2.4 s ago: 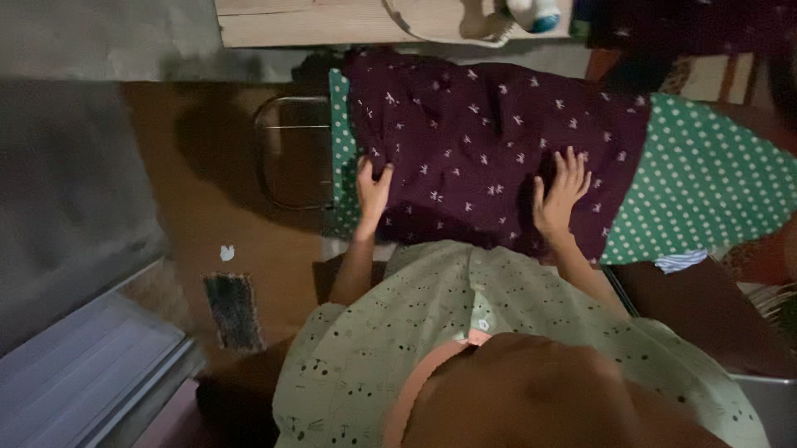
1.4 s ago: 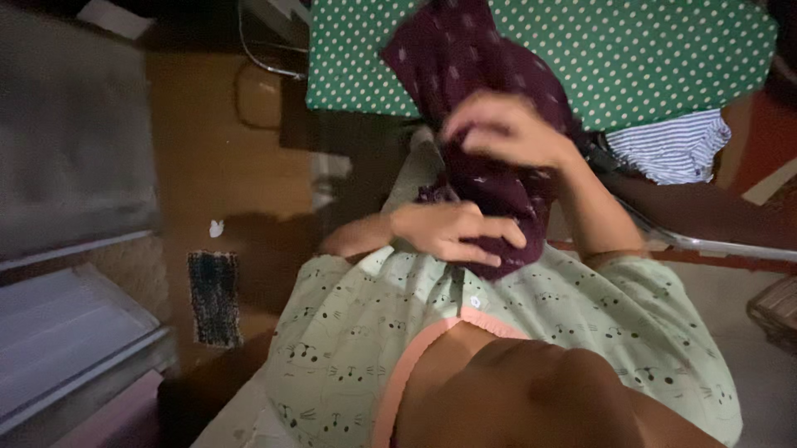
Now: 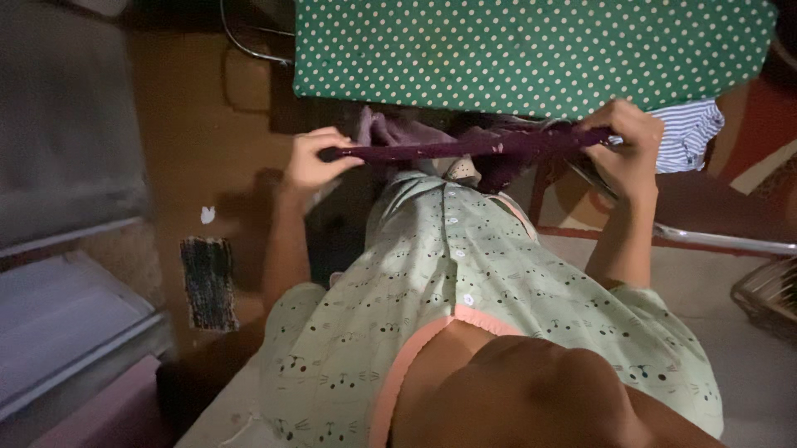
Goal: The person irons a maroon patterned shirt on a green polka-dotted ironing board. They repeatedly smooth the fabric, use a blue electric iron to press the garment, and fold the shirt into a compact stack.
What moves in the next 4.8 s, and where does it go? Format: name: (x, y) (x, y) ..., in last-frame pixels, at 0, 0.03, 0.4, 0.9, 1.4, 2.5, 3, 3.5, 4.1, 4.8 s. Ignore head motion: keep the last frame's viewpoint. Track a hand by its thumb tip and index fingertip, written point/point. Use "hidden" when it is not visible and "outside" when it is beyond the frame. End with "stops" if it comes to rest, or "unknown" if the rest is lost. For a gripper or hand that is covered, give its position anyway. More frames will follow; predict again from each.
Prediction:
maroon bow-patterned shirt: (467, 147) (466, 145) (465, 132) (455, 104) (473, 126) stops
blue and white corded electric iron: outside outside outside outside outside (524, 18) (484, 53) (450, 44) (493, 59) (478, 64)
left hand: (359, 164)/(356, 152) (357, 163)/(352, 152) (335, 105)/(335, 105) (375, 17)/(370, 19) (398, 7)/outside (404, 59)/(402, 50) (379, 66)/(369, 69) (378, 61)/(374, 62) (386, 31)/(377, 33) (372, 31)/(364, 37)
right hand: (580, 138)/(586, 130) (574, 139)/(582, 132) (576, 97)/(594, 93) (545, 18)/(552, 12) (529, 3)/outside (519, 50)/(537, 24) (456, 79)/(470, 55) (425, 67)/(442, 50) (472, 84)/(490, 62) (459, 86)/(468, 64)

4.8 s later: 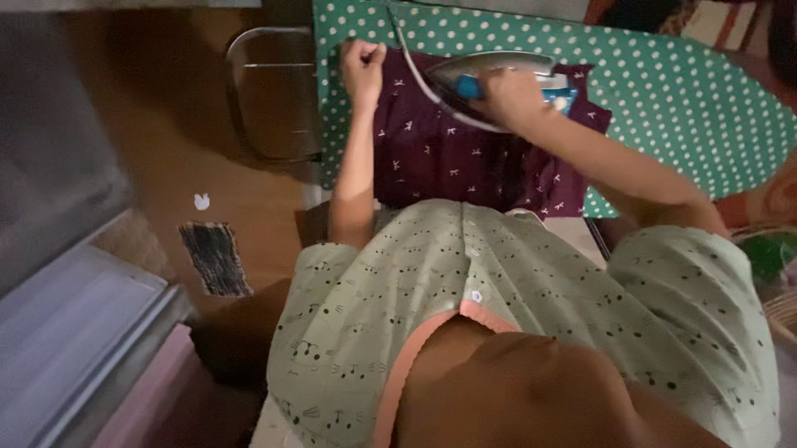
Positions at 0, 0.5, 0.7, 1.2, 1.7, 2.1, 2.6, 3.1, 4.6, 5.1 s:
maroon bow-patterned shirt: (477, 141) (477, 141) (477, 141) (477, 141) (477, 141) (477, 141) (476, 151) (464, 163) (439, 232) (460, 228)
blue and white corded electric iron: (498, 82) (591, 82) (606, 68) outside outside hidden hidden hidden hidden hidden
left hand: (383, 43)/(374, 50) (431, 74)/(433, 78) (459, 95)/(464, 82) (481, 62)/(482, 53) (459, 37)/(460, 23) (464, 85)/(459, 60) (425, 112)/(420, 99) (413, 144)/(410, 123) (350, 270)/(346, 231) (329, 257)/(330, 245)
right hand: (477, 104)/(487, 81) (574, 103)/(594, 78) (591, 74)/(616, 54) outside outside (561, 30)/outside (549, 116)/(549, 95) (553, 127)/(556, 118) (575, 201)/(575, 201) (623, 199)/(616, 192)

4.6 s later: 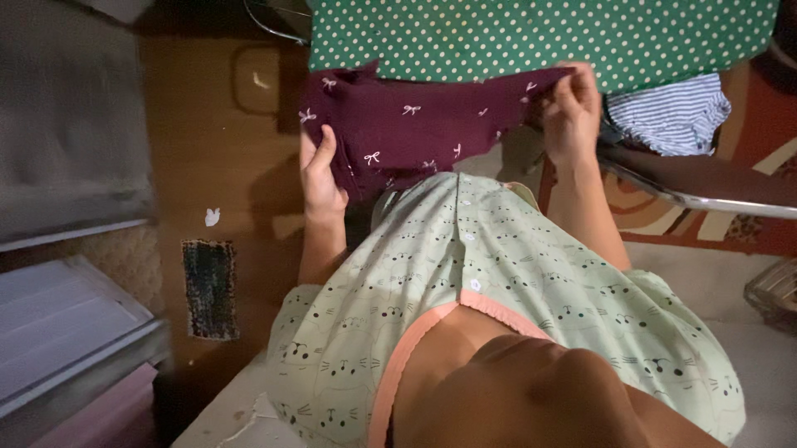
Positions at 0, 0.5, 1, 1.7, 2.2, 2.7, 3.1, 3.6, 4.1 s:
maroon bow-patterned shirt: (423, 124) (441, 106) (398, 98) (423, 93) (426, 86) (432, 96) (427, 92) stops
left hand: (328, 129)/(326, 96) (307, 113)/(308, 99) (301, 98)/(289, 82) (330, 96)/(310, 102) outside/(363, 8) (458, 46)/(449, 30) (516, 52)/(511, 43) (518, 49)/(513, 41) (484, 71)/(482, 57)
right hand: (558, 78)/(558, 78) (603, 58)/(597, 56) (521, 74)/(530, 54) (553, 75)/(560, 72) (520, 22)/(529, 22) (550, 63)/(546, 69) (505, 99)/(516, 96) (513, 113)/(528, 104) (511, 98)/(526, 72)

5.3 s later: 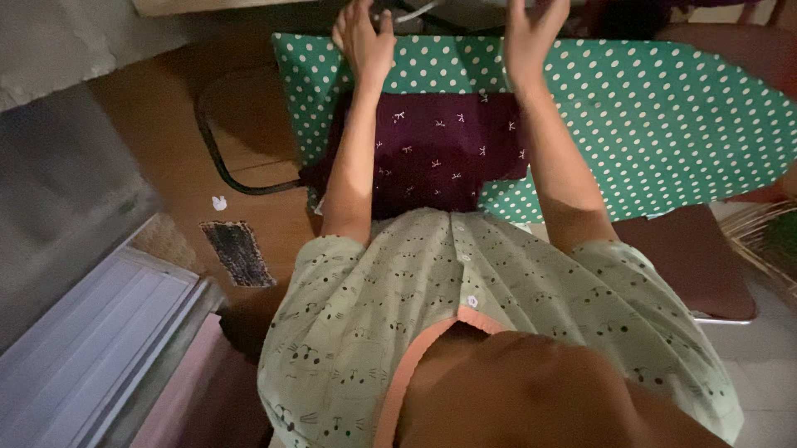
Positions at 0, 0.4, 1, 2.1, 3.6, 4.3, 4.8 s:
maroon bow-patterned shirt: (421, 149) (421, 149) (421, 149) (421, 149) (421, 149) (410, 136) (433, 158)
blue and white corded electric iron: hidden (580, 34) (495, 112) (533, 153) outside hidden hidden
left hand: (385, 14)/outside (383, 89)/(377, 69) (420, 135)/(423, 130) (449, 174)/(455, 174) outside (345, 119)/(325, 102) (384, 162)/(373, 151)
right hand: outside (565, 25)/(593, 14) (477, 115)/(496, 92) (515, 174)/(519, 152) outside (453, 142)/(460, 119) (382, 241)/(389, 199)

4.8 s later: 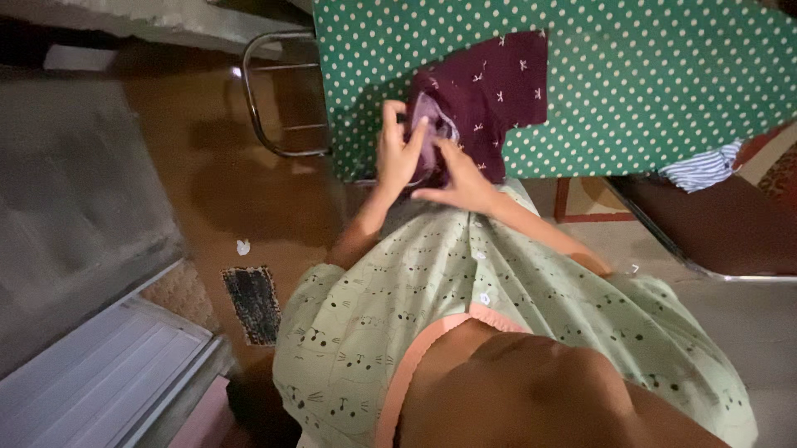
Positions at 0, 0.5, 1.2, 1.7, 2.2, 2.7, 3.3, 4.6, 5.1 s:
maroon bow-patterned shirt: (471, 109) (469, 145) (507, 172) (460, 166) (436, 156) (460, 136) (474, 135) (446, 136) (444, 137)
left hand: (423, 120)/(413, 110) (458, 148)/(482, 127) (522, 167)/(513, 165) (477, 168)/(488, 171) (417, 164)/(431, 165) (370, 138)/(372, 149) (385, 174)/(379, 156) (528, 81)/(518, 59) (534, 68)/(528, 67)
right hand: (422, 192)/(431, 143) (504, 157)/(491, 143) (564, 177)/(550, 151) (566, 141)/(562, 134) (524, 146)/(520, 149) (643, 91)/(661, 77) (622, 92)/(619, 88) (548, 97)/(557, 93) (545, 106)/(551, 91)

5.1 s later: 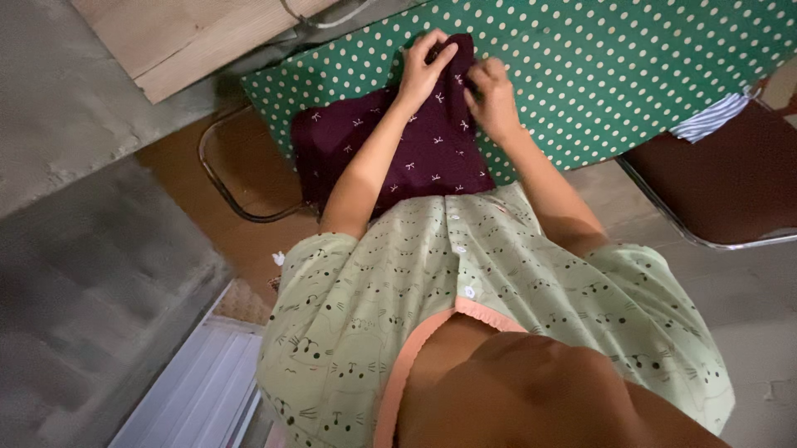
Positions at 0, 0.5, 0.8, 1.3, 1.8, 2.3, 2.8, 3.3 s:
blue and white corded electric iron: hidden hidden hidden hidden outside outside (478, 60) (464, 82)
left hand: (454, 50)/(450, 50) (452, 56)/(446, 51) (460, 66)/(448, 53) (481, 122)/(476, 56) (403, 67)/(393, 45) (388, 22)/(376, 6) (376, 96)/(363, 77) (377, 81)/(371, 75)
right hand: (468, 91)/(469, 75) (485, 128)/(489, 121) (498, 121)/(512, 123) (504, 117)/(516, 113) (460, 44)/outside outside (475, 79)/(502, 73) (442, 90)/(468, 80)

